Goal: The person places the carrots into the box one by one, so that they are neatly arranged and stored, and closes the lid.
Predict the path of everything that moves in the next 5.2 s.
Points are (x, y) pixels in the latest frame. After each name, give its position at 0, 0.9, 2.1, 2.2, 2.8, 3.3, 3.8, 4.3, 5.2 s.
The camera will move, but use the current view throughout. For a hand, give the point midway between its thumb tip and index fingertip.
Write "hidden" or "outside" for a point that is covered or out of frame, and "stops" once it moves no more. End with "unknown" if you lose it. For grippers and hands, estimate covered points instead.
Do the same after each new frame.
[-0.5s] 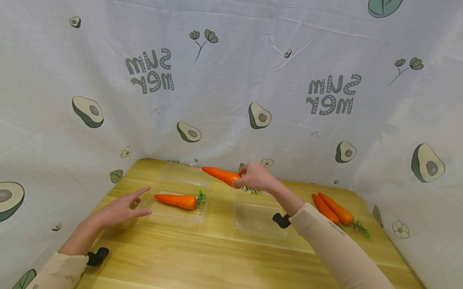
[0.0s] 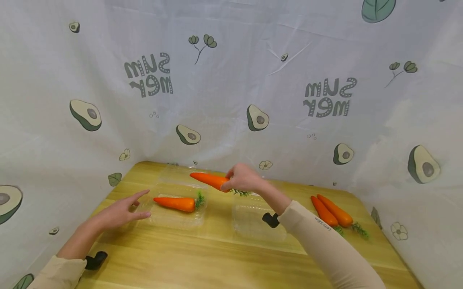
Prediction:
orange carrot with green leaves: (214, 181) (195, 189) (175, 202) (174, 203) (170, 209) (170, 212) (170, 215) stops
right hand: (231, 189) (214, 197) (194, 205) (193, 207) (189, 212) (191, 216) (191, 221) (192, 215) (202, 190)

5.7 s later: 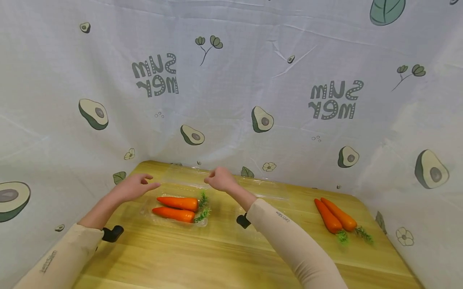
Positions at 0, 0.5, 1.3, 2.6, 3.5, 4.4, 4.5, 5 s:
clear plastic clamshell box: (182, 200) (182, 200) (182, 199) (182, 200) (182, 193) stops
left hand: (164, 183) (167, 177) (172, 174) (172, 179) (169, 177) (168, 165) stops

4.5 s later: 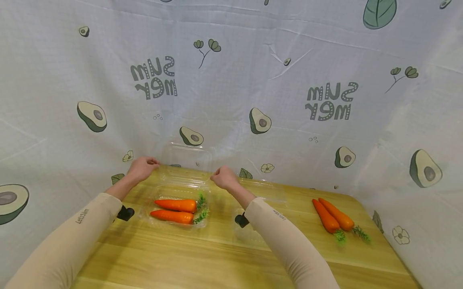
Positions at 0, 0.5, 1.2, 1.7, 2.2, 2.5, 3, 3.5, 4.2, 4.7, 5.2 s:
clear plastic clamshell box: (180, 191) (179, 191) (178, 191) (177, 195) (177, 197) (177, 200) (176, 201) stops
left hand: (166, 165) (164, 165) (161, 168) (159, 172) (157, 178) (157, 181) (155, 183) (156, 186) (155, 189) (153, 194) (152, 199)
right hand: (223, 181) (222, 179) (218, 179) (218, 184) (217, 189) (216, 192) (214, 204) (212, 212) (215, 208) (215, 211) (215, 213)

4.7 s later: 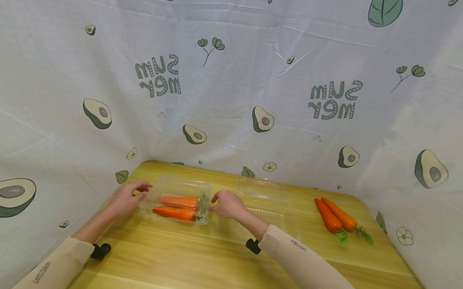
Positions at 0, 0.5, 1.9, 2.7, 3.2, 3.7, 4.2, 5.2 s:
left hand: (156, 191) (155, 196) (151, 215) (153, 214) (152, 214) (152, 214) (151, 212) (146, 202)
right hand: (217, 208) (217, 210) (220, 219) (217, 219) (212, 224) (212, 224) (210, 223) (212, 220)

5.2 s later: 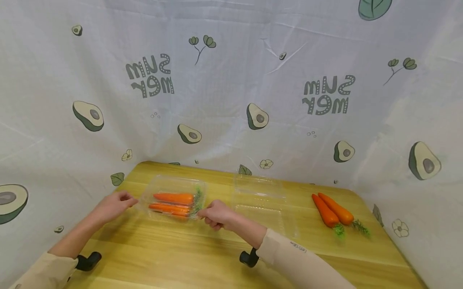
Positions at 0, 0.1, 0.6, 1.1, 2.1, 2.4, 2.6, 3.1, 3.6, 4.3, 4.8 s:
left hand: (142, 203) (141, 200) (152, 186) (187, 195) (233, 215) (237, 215) (241, 214) stops
right hand: (208, 219) (211, 217) (216, 210) (233, 203) (278, 196) (289, 196) (294, 196) (305, 198) (317, 199) (331, 203) (338, 207)

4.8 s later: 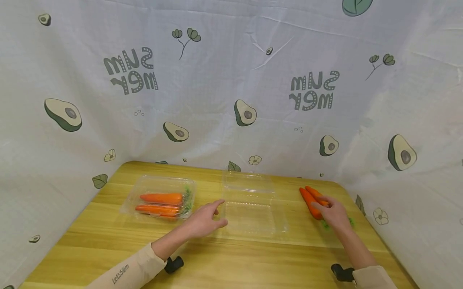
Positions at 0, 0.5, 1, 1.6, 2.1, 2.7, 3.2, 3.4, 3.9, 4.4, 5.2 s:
orange carrot with green leaves: (313, 205) (313, 205) (313, 205) (313, 205) (313, 205) (312, 205) (311, 205) (310, 203) (305, 198) (298, 196) (286, 196)
right hand: (324, 200) (329, 205) (330, 209) (330, 212) (332, 214) (328, 217) (329, 214) (328, 212) (325, 205) (319, 203) (307, 203)

